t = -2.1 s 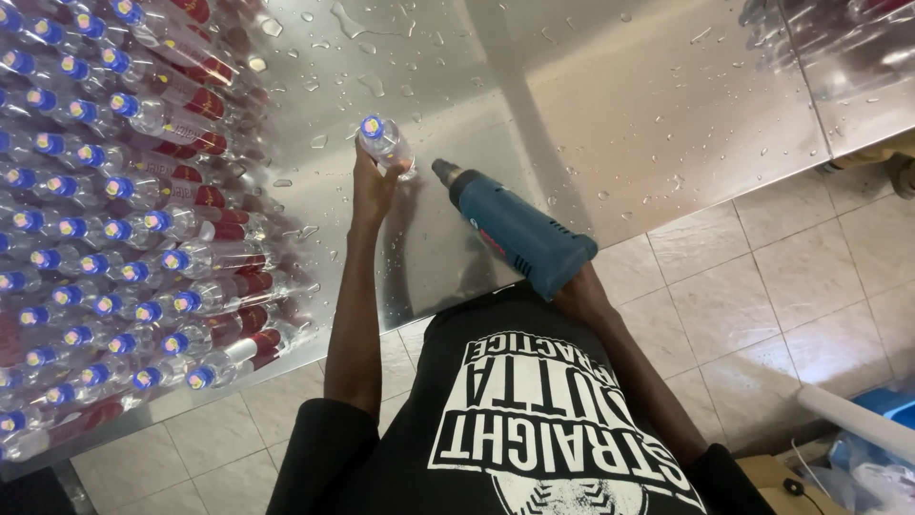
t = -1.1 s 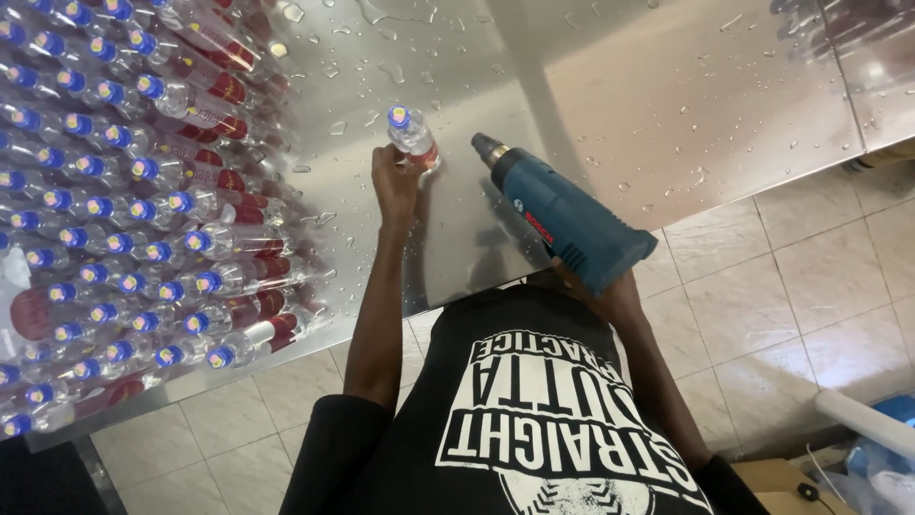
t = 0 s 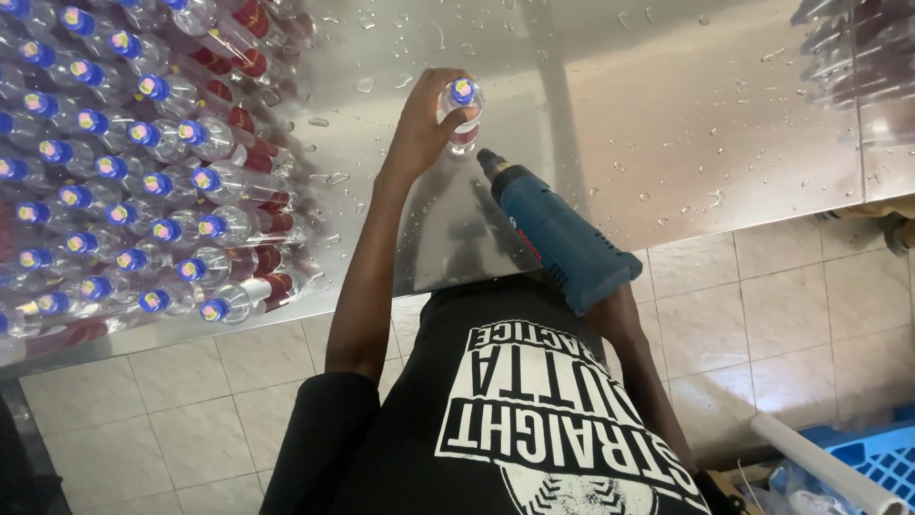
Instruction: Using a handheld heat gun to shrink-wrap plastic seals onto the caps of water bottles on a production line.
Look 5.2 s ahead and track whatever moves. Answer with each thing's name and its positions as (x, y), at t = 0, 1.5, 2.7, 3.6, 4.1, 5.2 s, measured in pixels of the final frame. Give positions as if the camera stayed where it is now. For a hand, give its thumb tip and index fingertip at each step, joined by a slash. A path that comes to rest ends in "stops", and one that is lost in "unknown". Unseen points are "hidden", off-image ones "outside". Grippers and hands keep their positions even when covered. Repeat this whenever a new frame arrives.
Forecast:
blue heat gun: (558, 236) (540, 232) (544, 223) (544, 221) (533, 224) (839, 271)
blue-capped water bottle: (462, 114) (463, 118) (458, 106) (457, 97) (456, 103) (661, 82)
left hand: (468, 108)/(470, 82) (462, 99)/(473, 74) (463, 102)/(459, 72) (478, 97)/(455, 49) (472, 114)/(443, 51) (676, 108)/(662, 69)
right hand: (557, 274)/(573, 294) (553, 261)/(569, 277) (550, 256)/(566, 269) (556, 251)/(573, 262) (559, 246)/(577, 255) (795, 293)/(806, 309)

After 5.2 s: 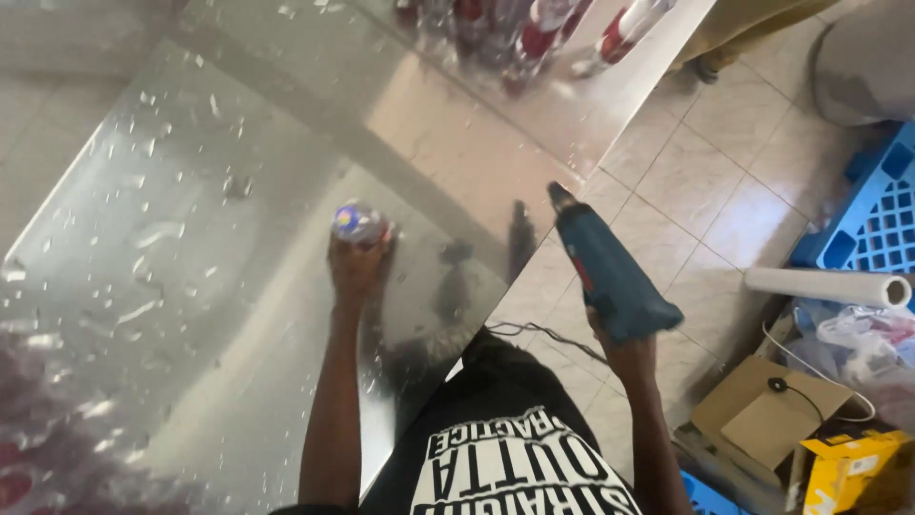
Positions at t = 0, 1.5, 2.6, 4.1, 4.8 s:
blue heat gun: (610, 267) (472, 273) (360, 425) (336, 431) (329, 436)
blue-capped water bottle: hidden hidden (183, 424) (177, 448) (175, 451)
left hand: (394, 237)/(357, 220) outside (167, 428)/(138, 425) (132, 454)/(139, 415) (133, 456)/(153, 418)
right hand: (593, 314)/(613, 318) (472, 328)/(488, 312) (383, 470)/(419, 466) (365, 457)/(398, 457) (360, 458)/(391, 459)

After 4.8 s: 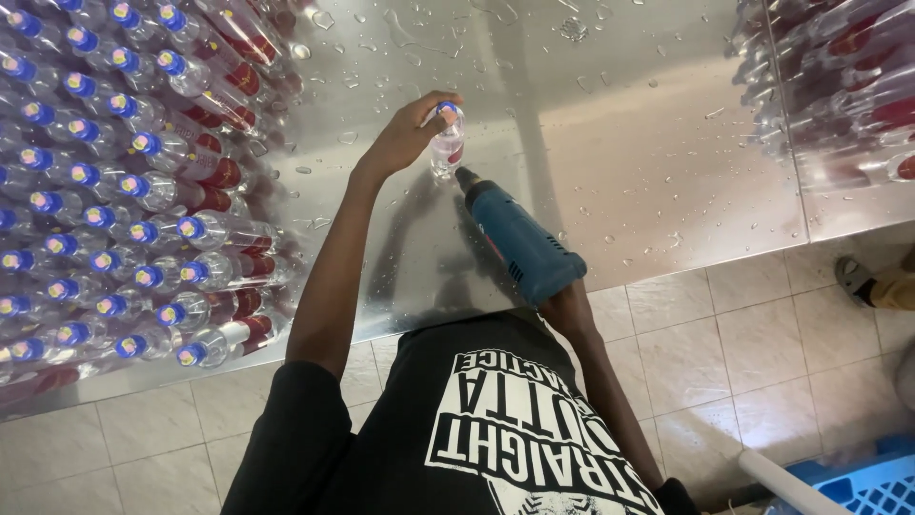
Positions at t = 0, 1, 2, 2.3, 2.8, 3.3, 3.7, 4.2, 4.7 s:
blue heat gun: (519, 239) (522, 239) (516, 251) (511, 245) (531, 245) (517, 261) (503, 254) (509, 257) (506, 266)
left hand: (451, 111)/(464, 104) (451, 116)/(469, 100) (445, 119)/(452, 106) (447, 121)/(454, 111) (457, 112)/(440, 88) (458, 128)/(452, 105) (444, 127)/(462, 105) (448, 130)/(464, 101) (446, 122)/(455, 90)
right hand: (532, 272)/(547, 293) (533, 276)/(550, 295) (529, 295)/(547, 311) (528, 284)/(546, 300) (531, 296)/(548, 311) (529, 296)/(546, 311) (524, 289)/(539, 303) (523, 293)/(538, 307) (536, 295)/(550, 308)

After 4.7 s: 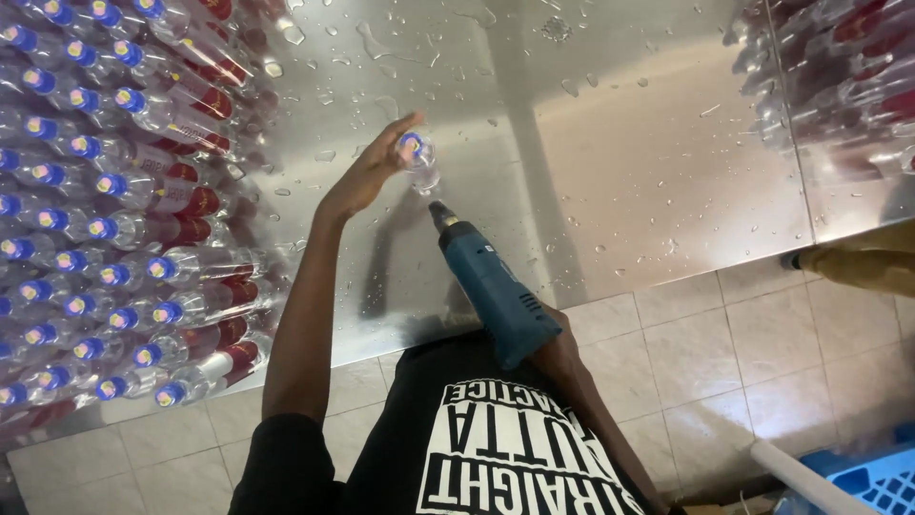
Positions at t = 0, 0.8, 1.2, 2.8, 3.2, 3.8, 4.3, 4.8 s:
blue heat gun: (493, 286) (507, 293) (564, 291) hidden hidden (633, 218) (561, 278) (544, 266)
blue-capped water bottle: (419, 163) (424, 169) (433, 169) (896, 87) hidden hidden hidden hidden
blue-capped water bottle: (212, 265) hidden hidden hidden hidden (239, 261) (272, 237) (412, 182)
left hand: (414, 154)/(425, 117) (426, 213)/(406, 128) (458, 190)/(439, 166) (894, 125)/(866, 48) (687, 184)/(663, 130) (253, 286)/(197, 260) (252, 230)/(244, 208) (417, 167)/(401, 146)
right hand: (524, 317)/(539, 329) (545, 322)/(559, 333) (589, 328)/(602, 339) unknown

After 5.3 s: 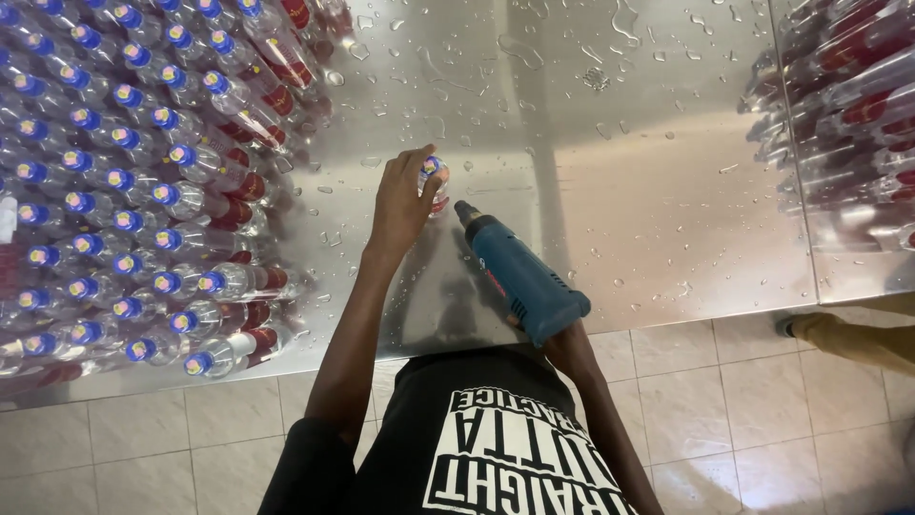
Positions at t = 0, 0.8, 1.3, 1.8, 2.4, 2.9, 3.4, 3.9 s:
blue heat gun: (522, 275) (538, 277) (502, 274) (521, 281) (498, 291) (504, 278) (524, 287) (495, 297)
blue-capped water bottle: (433, 186) (431, 190) (430, 187) (428, 188) (427, 191) (427, 192) (425, 203) (424, 201)
left hand: (439, 173)/(432, 148) (427, 170)/(431, 156) (431, 168)/(420, 158) (426, 173)/(429, 157) (432, 175)/(417, 162) (430, 176)/(420, 165) (428, 190)/(428, 168) (427, 191)/(420, 170)
right hand: (550, 327)/(562, 319) (563, 339)/(576, 322) (533, 321)/(547, 301) (549, 341)/(561, 317) (535, 345)/(544, 318) (539, 338)/(545, 310) (548, 357)/(547, 327) (532, 360)/(526, 331)

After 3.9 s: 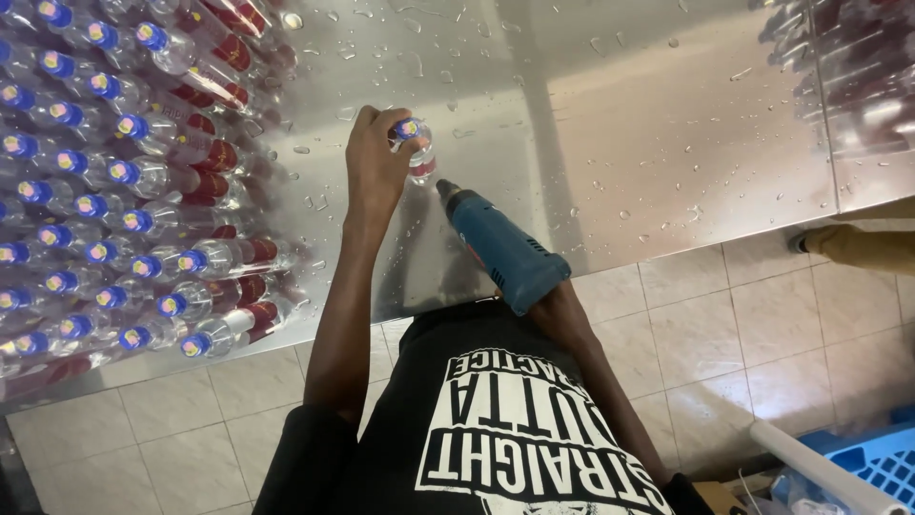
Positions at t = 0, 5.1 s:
blue heat gun: (503, 248) (590, 353)
left hand: (418, 140)/(407, 117) (455, 264)/(373, 236)
right hand: (547, 307)/(538, 279) (549, 368)/(551, 369)

